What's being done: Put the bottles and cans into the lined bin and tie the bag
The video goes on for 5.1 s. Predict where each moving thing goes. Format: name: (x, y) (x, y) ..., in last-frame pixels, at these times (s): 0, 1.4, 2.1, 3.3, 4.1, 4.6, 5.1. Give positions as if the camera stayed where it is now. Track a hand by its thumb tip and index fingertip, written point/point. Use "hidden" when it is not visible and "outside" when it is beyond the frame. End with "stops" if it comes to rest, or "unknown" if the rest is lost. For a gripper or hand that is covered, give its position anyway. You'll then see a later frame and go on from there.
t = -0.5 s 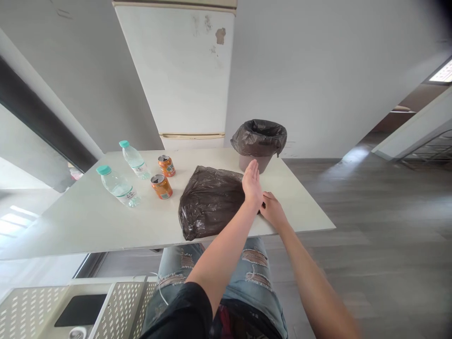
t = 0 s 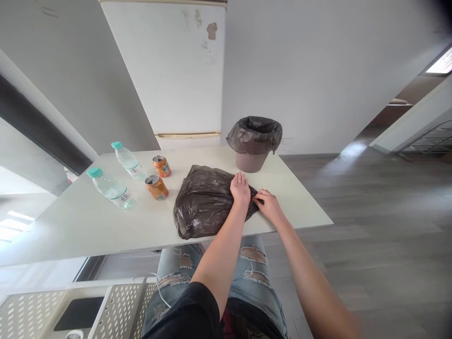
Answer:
left hand: (234, 179)/(237, 171) (186, 172)/(188, 166) (246, 195)/(248, 184) (203, 187)/(196, 177) unknown
right hand: (254, 199)/(252, 202) (254, 198)/(253, 201) (250, 199)/(246, 187) (248, 200)/(245, 188) (247, 200)/(245, 188) (248, 200)/(245, 187) (255, 198)/(250, 199)

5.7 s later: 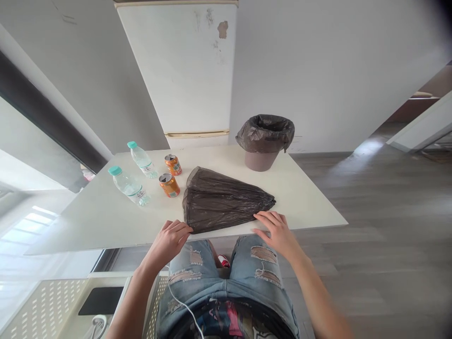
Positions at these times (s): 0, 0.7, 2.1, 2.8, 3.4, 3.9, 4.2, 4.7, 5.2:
loose black plastic trash bag: (224, 200) (228, 209) (231, 194) (231, 194) (229, 194) (227, 195) (230, 197) (230, 196) (225, 195)
left hand: (187, 232)/(192, 232) (182, 238)/(189, 237) (196, 174)/(196, 172) (194, 177)/(197, 168) (264, 189)/(270, 180) (243, 188)/(247, 181) (213, 182)/(219, 176) (218, 188)/(220, 179) (249, 203)/(253, 192)
right hand: (256, 230)/(252, 216) (273, 232)/(268, 232) (273, 199)/(272, 199) (271, 213)/(269, 203) (271, 216)/(265, 209) (272, 215)/(265, 209) (272, 215)/(265, 209) (273, 215)/(269, 204) (247, 203)/(248, 190)

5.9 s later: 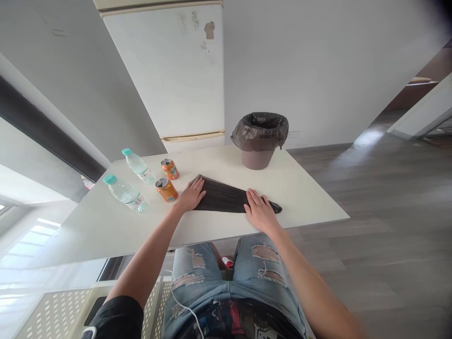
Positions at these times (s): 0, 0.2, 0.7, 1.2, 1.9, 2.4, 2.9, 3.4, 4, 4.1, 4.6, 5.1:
loose black plastic trash bag: (226, 197) (226, 197) (228, 197) (229, 196) (247, 197) (236, 198) (254, 195) (244, 195) (234, 195) (234, 195) (228, 197) (227, 197)
right hand: (246, 205)/(247, 192) (245, 205)/(246, 192) (284, 206)/(283, 204) (295, 194)/(297, 198) (327, 195)/(314, 199) (291, 201)/(295, 195) (284, 189)/(285, 186) (269, 180)/(273, 171) (216, 202)/(220, 187) (215, 204)/(220, 188) (241, 202)/(236, 190) (243, 207)/(239, 194)

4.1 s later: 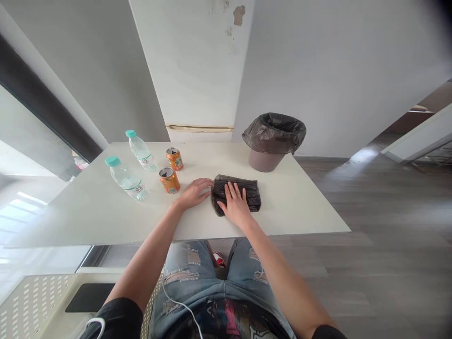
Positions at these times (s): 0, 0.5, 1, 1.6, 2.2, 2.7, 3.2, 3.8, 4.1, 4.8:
loose black plastic trash bag: (240, 194) (233, 195) (233, 195) (235, 203) (236, 217) (235, 210) (238, 207) stops
left hand: (211, 193)/(216, 187) (212, 196)/(218, 193) (211, 195)/(217, 190) (218, 234)/(218, 222) (210, 237)/(218, 234) (212, 223)/(216, 221) (218, 193)/(218, 191) (236, 205)/(235, 192) (245, 219)/(241, 199) (239, 216)/(238, 198)
right hand: (219, 200)/(225, 185) (248, 202)/(242, 189) (248, 208)/(244, 194) (258, 230)/(256, 215) (268, 236)/(257, 231) (262, 224)/(257, 220) (260, 207)/(260, 204) (256, 204)/(255, 194) (241, 210)/(233, 196) (244, 209)/(240, 195)

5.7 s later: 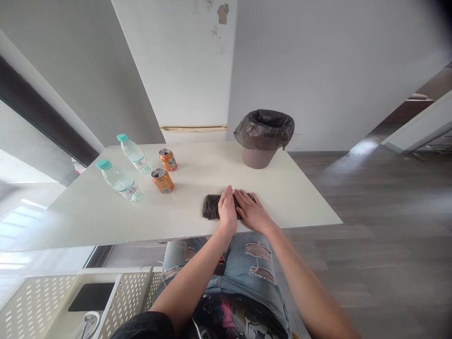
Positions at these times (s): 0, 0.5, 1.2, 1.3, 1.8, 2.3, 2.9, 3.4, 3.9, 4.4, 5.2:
loose black plastic trash bag: (230, 206) (227, 206) (234, 205) (233, 205) (236, 204) (220, 214) (218, 217) (219, 206) (219, 202) (220, 204) (215, 206)
left hand: (230, 195)/(231, 185) (209, 195)/(210, 185) (236, 209)/(236, 193) (239, 212)/(238, 194) (226, 203)/(228, 193) (207, 217)/(210, 211) (200, 234)/(215, 230) (209, 206)/(208, 204) (214, 203)/(210, 196) (211, 201)/(209, 195) (201, 202)/(206, 193)
right hand: (237, 207)/(233, 192) (236, 207)/(233, 192) (252, 196)/(251, 181) (255, 194)/(252, 180) (262, 191)/(256, 185) (251, 198)/(247, 195) (235, 234)/(223, 223) (229, 208)/(227, 213) (230, 203)/(229, 199) (232, 201)/(231, 196) (215, 208)/(209, 197)

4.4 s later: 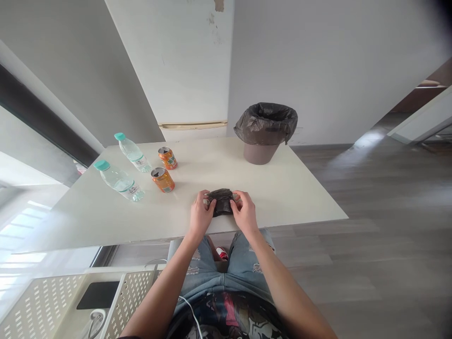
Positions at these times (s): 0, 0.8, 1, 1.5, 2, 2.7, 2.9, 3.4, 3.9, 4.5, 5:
loose black plastic trash bag: (222, 202) (216, 205) (217, 204) (217, 205) (217, 205) (217, 206) (218, 205) (218, 204) (222, 203) (219, 203) (247, 198)
left hand: (213, 200)/(210, 194) (202, 201)/(207, 192) (195, 201)/(200, 193) (196, 203)/(200, 195) (200, 203)/(204, 196) (200, 203)/(205, 196) (200, 204)/(205, 196) (200, 202)/(204, 196) (217, 207)/(218, 192) (207, 201)/(207, 188) (198, 199)/(203, 197)
right hand: (233, 199)/(233, 194) (216, 207)/(210, 196) (207, 208)/(205, 195) (206, 207)/(205, 194) (206, 207)/(204, 194) (207, 207)/(204, 194) (207, 207)/(204, 194) (210, 204)/(205, 190) (243, 188)/(235, 184) (230, 193)/(224, 191) (241, 210)/(238, 208)

